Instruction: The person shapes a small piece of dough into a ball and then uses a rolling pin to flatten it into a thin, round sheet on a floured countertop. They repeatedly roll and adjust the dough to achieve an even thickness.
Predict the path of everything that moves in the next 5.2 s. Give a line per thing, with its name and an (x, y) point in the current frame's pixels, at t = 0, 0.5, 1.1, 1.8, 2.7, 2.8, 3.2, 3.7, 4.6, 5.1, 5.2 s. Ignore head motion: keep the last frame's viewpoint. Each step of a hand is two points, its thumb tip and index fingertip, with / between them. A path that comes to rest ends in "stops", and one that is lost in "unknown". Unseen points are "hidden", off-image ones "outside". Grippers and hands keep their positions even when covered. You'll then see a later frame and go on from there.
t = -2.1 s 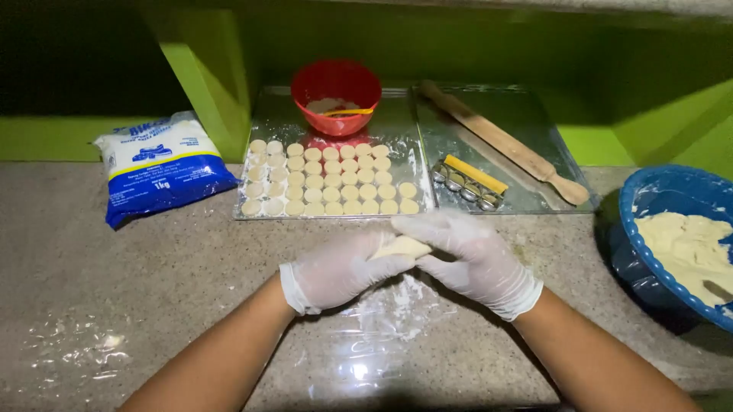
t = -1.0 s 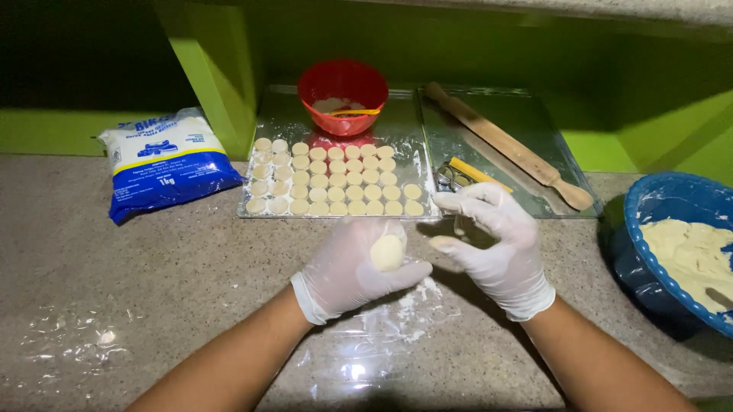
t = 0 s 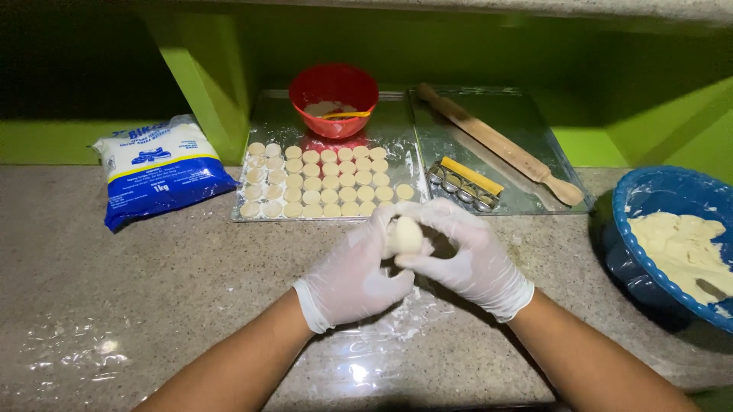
left hand: (414, 268)/(409, 224) (409, 247)/(391, 260) (401, 240)/(387, 261) (406, 248)/(402, 280) (408, 259)/(393, 269) (409, 249)/(394, 274) (404, 243)/(392, 275) (401, 254)/(388, 271) (401, 261)/(385, 272) (410, 269)/(396, 271) (416, 249)/(402, 262)
right hand: (391, 263)/(399, 212) (407, 247)/(407, 208) (419, 230)/(412, 204) (402, 255)/(396, 220) (405, 248)/(402, 242) (403, 246)/(399, 238) (408, 252)/(397, 237) (408, 256)/(391, 222) (410, 266)/(391, 231) (399, 252)/(394, 235) (396, 251)/(394, 235)

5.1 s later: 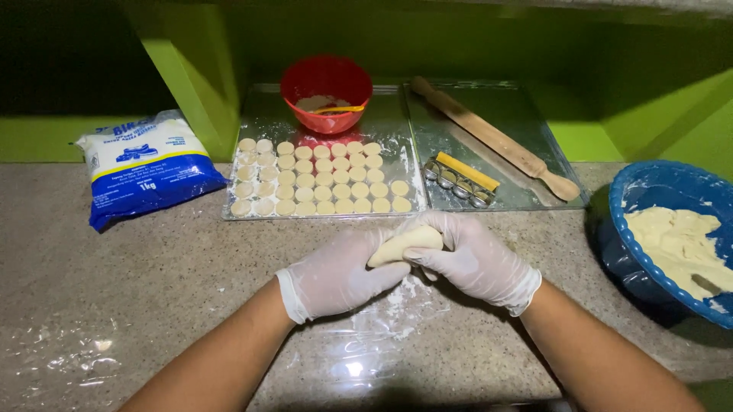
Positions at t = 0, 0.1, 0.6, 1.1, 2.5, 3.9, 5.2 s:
small piece of pale dough: (405, 244) (406, 239) (388, 224) (416, 222) (455, 233) (453, 237) (382, 246)
left hand: (410, 269)/(396, 271) (417, 249)/(402, 262) (403, 246)/(386, 244) (408, 266)/(411, 259) (376, 257)/(392, 242) (382, 257)/(399, 247) (407, 261)/(411, 252)
right hand: (399, 252)/(394, 234) (396, 250)/(394, 234) (409, 233)/(405, 202) (390, 246)/(406, 195) (459, 198)/(428, 224) (407, 239)/(441, 261) (386, 267)/(383, 228)

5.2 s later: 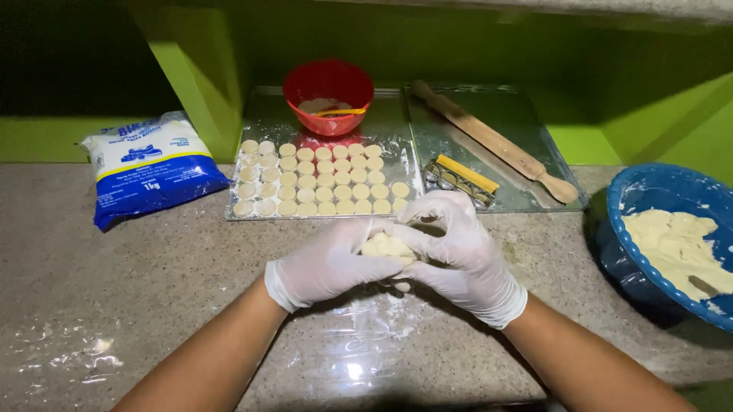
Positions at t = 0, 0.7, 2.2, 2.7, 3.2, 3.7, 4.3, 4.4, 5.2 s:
small piece of pale dough: (387, 247) hidden (353, 232) (358, 233) (367, 241) (359, 239) (370, 244) stops
left hand: (412, 262)/(416, 253) (378, 205)/(337, 248) (402, 253)/(376, 243) (386, 231)/(367, 252) (411, 266)/(404, 249) (385, 244)/(371, 258) (383, 238)/(383, 259) (383, 241)/(387, 260) (387, 251)/(375, 263)
right hand: (391, 269)/(388, 229) (441, 208)/(439, 169) (430, 198)/(423, 179) (432, 200)/(423, 184) (406, 232)/(408, 185) (414, 226)/(407, 189) (399, 251)/(369, 247) (398, 249)/(369, 246) (394, 251)/(377, 244)

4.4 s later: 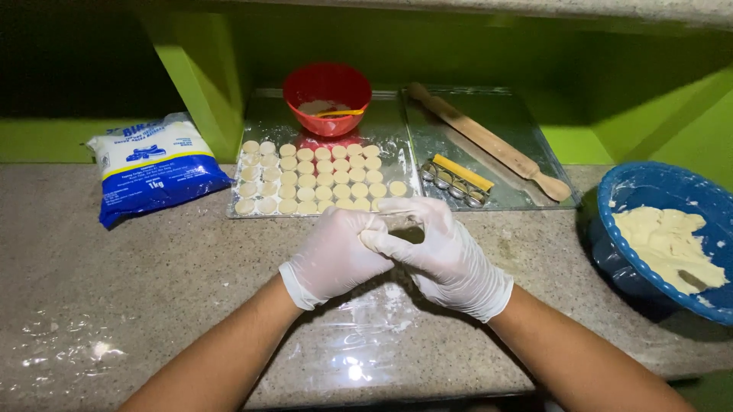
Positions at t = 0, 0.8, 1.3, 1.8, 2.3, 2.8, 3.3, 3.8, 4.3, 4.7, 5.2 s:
small piece of pale dough: (368, 239) (367, 242) (372, 246) (366, 222) (379, 223) (405, 272) (398, 274) (390, 277) (399, 274) (406, 273) (416, 263)
left hand: (380, 235)/(384, 254) (383, 245)/(372, 256) (383, 215)/(370, 259) (395, 218)/(397, 224) (379, 210)/(390, 204) (417, 278)/(408, 225) (370, 193)/(372, 183) (361, 188)/(357, 211) (362, 194)/(358, 210) (370, 194)/(365, 211) (368, 191)/(364, 209)
right hand: (393, 243)/(365, 239) (390, 244)/(373, 236) (411, 215)/(400, 198) (409, 217)/(396, 197) (381, 252)/(391, 190) (390, 297)/(384, 258) (367, 297)/(339, 242) (445, 309)/(430, 240) (371, 299)/(368, 273) (381, 274)/(410, 271) (373, 294)/(398, 285)

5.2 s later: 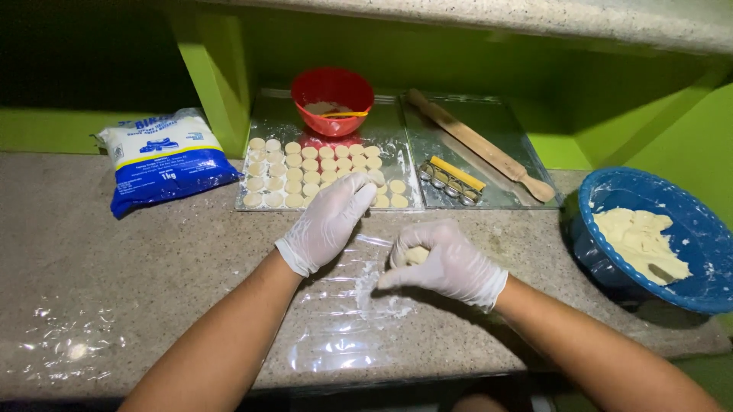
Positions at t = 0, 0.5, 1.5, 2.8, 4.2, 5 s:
small piece of pale dough: (417, 256) hidden hidden (409, 306) (393, 295) (398, 299)
left hand: (374, 189)/(369, 207) (374, 190)/(367, 209) (370, 188)/(362, 210) (438, 272)/(446, 241) (401, 319)/(395, 279) (374, 255)/(355, 256)
right hand: (376, 284)/(400, 277) (378, 275)/(379, 264) (361, 307)/(339, 255) (494, 147)/(508, 130) (501, 165)/(508, 146) (492, 163)/(496, 159)

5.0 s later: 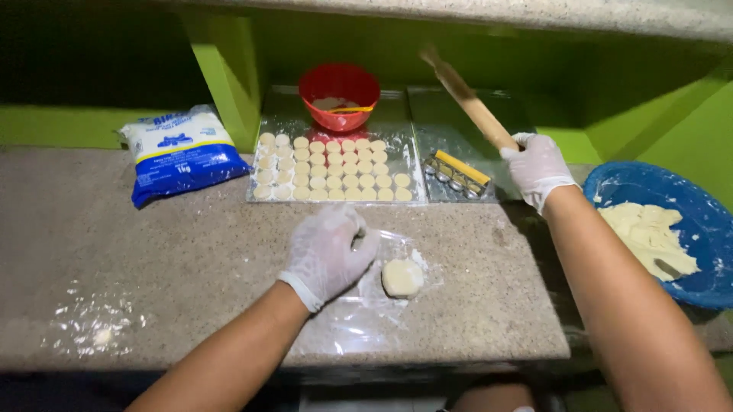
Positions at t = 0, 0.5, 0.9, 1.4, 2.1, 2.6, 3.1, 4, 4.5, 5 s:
wooden rolling pin: (490, 128) (408, 216) (406, 276) (404, 271) (401, 284) (402, 289) (401, 303) (399, 292) stops
left hand: (378, 240)/(361, 241) (380, 286)/(363, 289) (371, 270)/(326, 282) (365, 253)/(330, 278) (357, 271)/(350, 240) (360, 277)/(356, 238) (361, 301)/(358, 254) (360, 272)/(359, 233) (360, 269)/(357, 227) (375, 272)/(370, 232)
right hand: (498, 153)/(502, 149) (476, 256)/(472, 229) (464, 287)/(453, 264) (418, 225)/(423, 229) (402, 251)/(411, 232) (401, 260)/(413, 231) (397, 293)/(414, 241) (401, 263)/(409, 225) stops

